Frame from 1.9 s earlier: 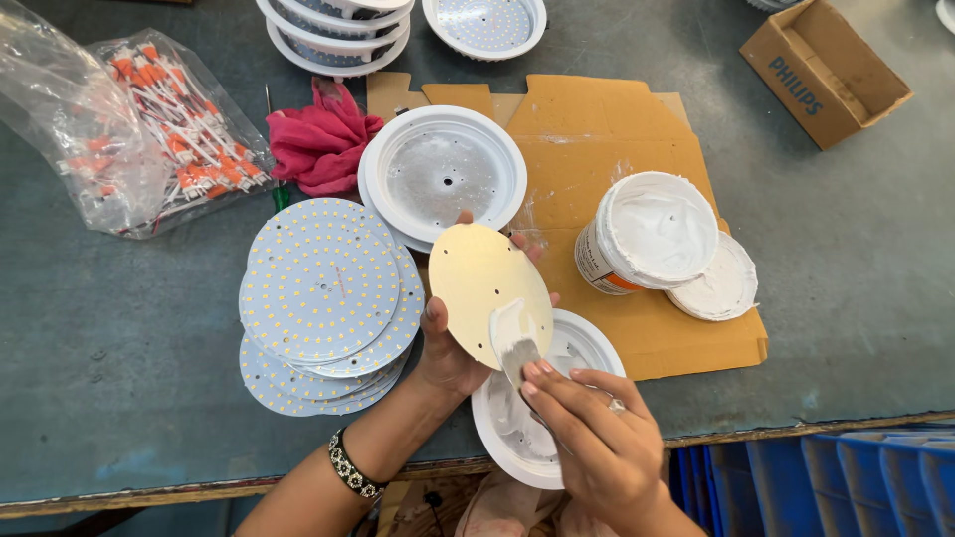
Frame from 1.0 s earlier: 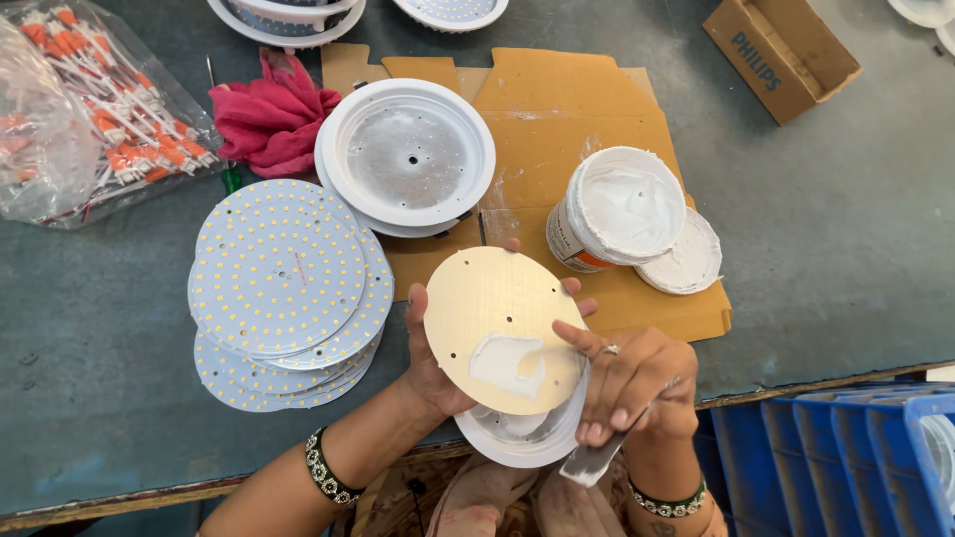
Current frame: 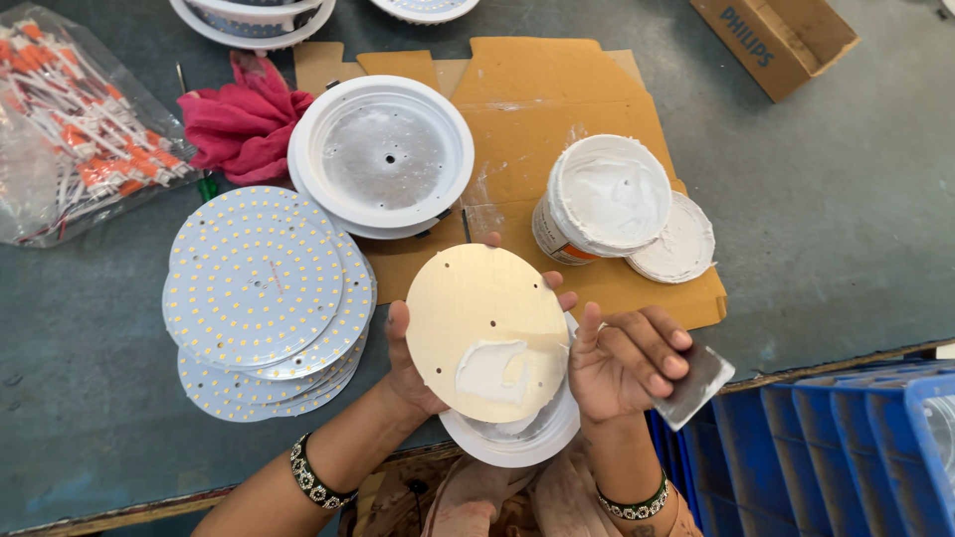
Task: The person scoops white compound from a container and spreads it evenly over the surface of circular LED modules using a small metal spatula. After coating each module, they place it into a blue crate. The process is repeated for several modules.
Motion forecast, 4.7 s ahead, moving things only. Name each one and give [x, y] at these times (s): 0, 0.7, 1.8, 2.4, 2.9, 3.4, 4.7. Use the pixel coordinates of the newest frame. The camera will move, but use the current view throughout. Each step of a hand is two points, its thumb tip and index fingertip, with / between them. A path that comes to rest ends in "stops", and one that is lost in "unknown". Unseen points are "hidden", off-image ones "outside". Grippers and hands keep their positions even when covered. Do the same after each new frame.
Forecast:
round LED board: [488, 331] [479, 317] [508, 334] [499, 328] [498, 323] [535, 370] [499, 347]
small metal spatula: [689, 386] [644, 418] [551, 363] [529, 372] [568, 387] [584, 324] [557, 382]
left hand: [389, 301]/[502, 241] [369, 280]/[487, 239] [470, 389]/[489, 234] [466, 382]/[476, 232] [471, 380]/[479, 229] [505, 443]/[536, 266] [431, 277]/[546, 272]
right hand: [679, 354]/[680, 357] [666, 395]/[653, 379] [578, 385]/[584, 368] [565, 391]/[558, 375] [600, 401]/[595, 390] [596, 326]/[592, 306] [589, 411]/[579, 404]

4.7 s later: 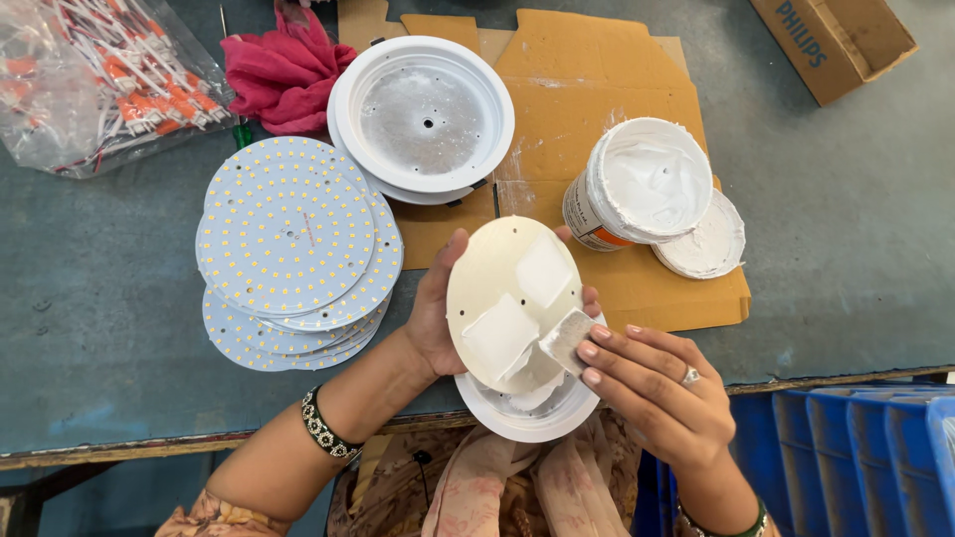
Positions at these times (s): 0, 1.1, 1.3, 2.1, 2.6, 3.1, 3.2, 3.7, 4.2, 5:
round LED board: [516, 304] [507, 286] [498, 279] [535, 316] [533, 313] [539, 317] [539, 316] [533, 310] [532, 298] [524, 288]
small metal spatula: [571, 342] [564, 356] [591, 353] [591, 290] [551, 295] [566, 280] [559, 282] [552, 313] [551, 322] [542, 338]
left hand: [456, 226]/[570, 236] [449, 214]/[540, 221] [431, 230]/[523, 204] [517, 403]/[526, 223] [513, 402]/[524, 214] [519, 408]/[535, 225] [519, 408]/[533, 226] [517, 392]/[526, 212] [522, 374]/[513, 202] [487, 319]/[511, 198]
right hand: [600, 372]/[591, 364] [591, 381]/[583, 376] [624, 368]/[617, 364] [600, 301]/[604, 277] [573, 321]/[579, 305] [588, 297]/[596, 278] [582, 308]/[588, 291] [567, 344]/[573, 322] [561, 349]/[570, 326] [543, 363]/[552, 342]

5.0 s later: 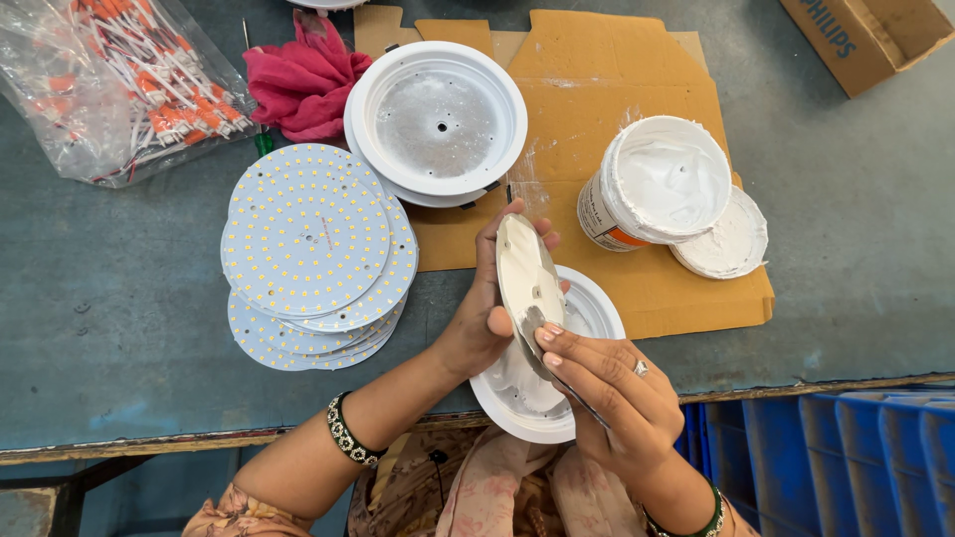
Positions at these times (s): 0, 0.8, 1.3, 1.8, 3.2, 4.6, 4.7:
round LED board: [528, 294] [519, 290] [530, 310] [537, 317] [535, 311] [558, 340] [557, 341]
small metal spatula: [545, 343] [548, 365] [612, 361] [554, 323] [614, 357] [625, 326] [613, 321]
left hand: [489, 325]/[516, 204] [472, 310]/[503, 200] [491, 370]/[522, 205] [509, 385]/[532, 215] [488, 362]/[533, 211] [527, 445]/[551, 253] [531, 449]/[554, 259]
right hand: [547, 368]/[554, 348] [554, 396]/[563, 376] [622, 369]/[625, 346] [577, 345]/[579, 328] [635, 370]/[632, 350] [630, 334]/[632, 315] [614, 334]/[617, 316]

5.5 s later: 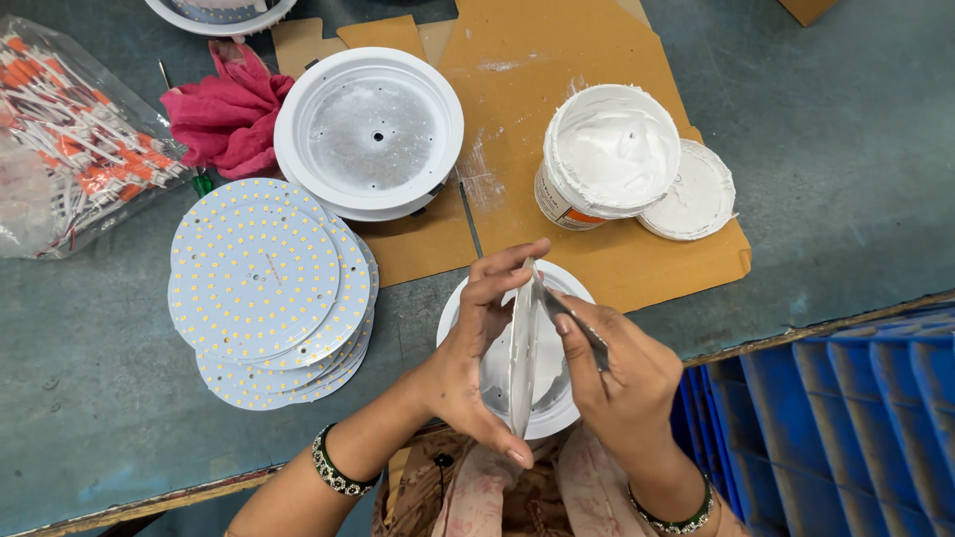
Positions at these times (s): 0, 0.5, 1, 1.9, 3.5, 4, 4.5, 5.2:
round LED board: [524, 348] [516, 348] [500, 332] [494, 336] [588, 373] [588, 373] [588, 373] [518, 351]
small metal spatula: [571, 321] [601, 323] [547, 359] [566, 366] [731, 398] [723, 410] [704, 407] [737, 369]
left hand: [524, 470]/[516, 276] [481, 445]/[512, 240] [460, 402]/[502, 223] [440, 397]/[505, 225] [595, 445]/[632, 370] unknown
right hand: [565, 316]/[562, 295] [599, 322]/[602, 301] [566, 376]/[559, 363] [607, 380]/[596, 370] [736, 398]/[735, 385] [724, 410]/[724, 396] [706, 406]/[707, 393] [746, 372]/[748, 362]

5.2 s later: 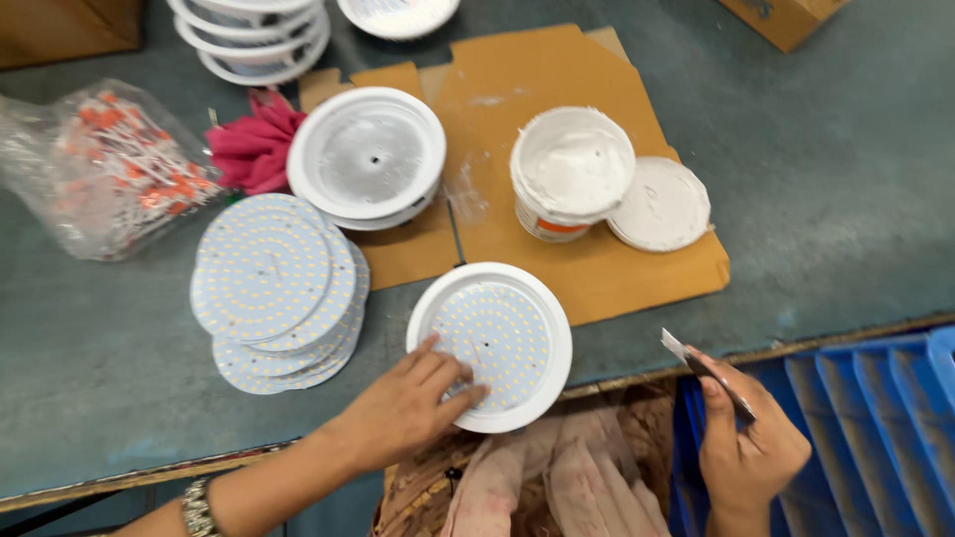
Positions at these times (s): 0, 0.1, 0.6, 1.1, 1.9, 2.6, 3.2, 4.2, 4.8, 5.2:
round LED board: [488, 346] [488, 343] [417, 26] outside outside stops
small metal spatula: [701, 368] [711, 361] [670, 279] [626, 312] [619, 293] [632, 292] [649, 290] [644, 170] [603, 158] [600, 161]
white round lamp housing: [489, 348] [491, 346] [417, 28] outside outside stops
white round lamp housing: [367, 154] [367, 154] [367, 154] [367, 154] [365, 153] [452, 291] [495, 301] stops
left hand: [453, 426]/[488, 388] [449, 419]/[475, 397] [365, 99]/[362, 63] outside [398, 209]/[394, 185] [448, 369]/[464, 346] [439, 305]/[417, 258] [445, 259]/[448, 247] [448, 268]/[448, 250] [448, 271]/[447, 252]
right hand: [709, 371]/[713, 362] [717, 359]/[720, 349] [695, 281]/[683, 271] [650, 302]/[640, 276] [644, 287]/[632, 270] [657, 285]/[646, 270] [670, 284]/[660, 263] [648, 168]/[644, 152] [600, 162]/[587, 154] [602, 167]/[589, 154]

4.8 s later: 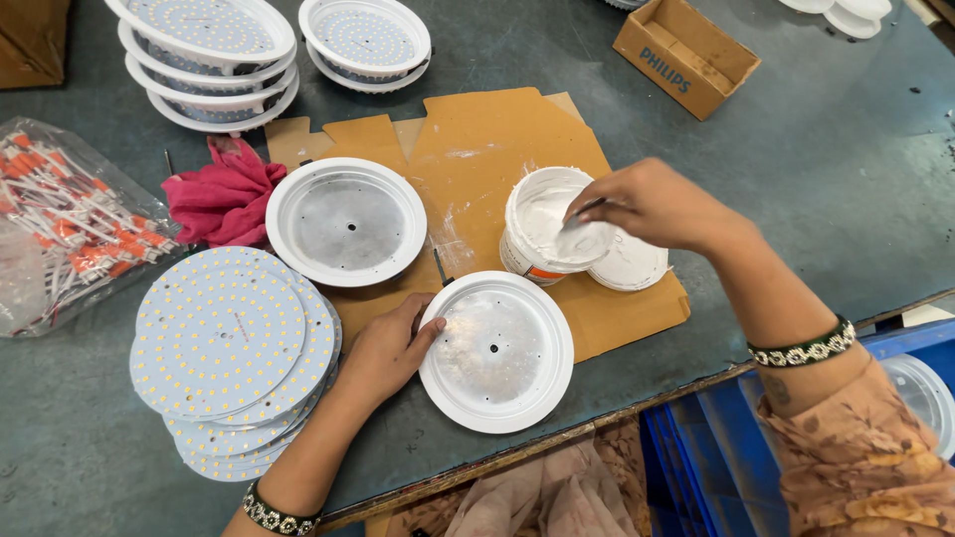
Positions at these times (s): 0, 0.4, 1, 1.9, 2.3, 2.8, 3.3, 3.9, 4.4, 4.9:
small metal spatula: [588, 213] [587, 217] [581, 231] [576, 228] [590, 218] [641, 217] [610, 262] [482, 321] [503, 325] [491, 318]
right hand: [586, 217]/[573, 209] [590, 222]/[576, 210] [580, 223]/[575, 213] [596, 224]/[577, 219] [602, 214]/[590, 206] [648, 204]/[639, 201] [619, 259]/[609, 244] [506, 343]/[476, 329] [529, 343]/[507, 328] [518, 326]/[494, 320]

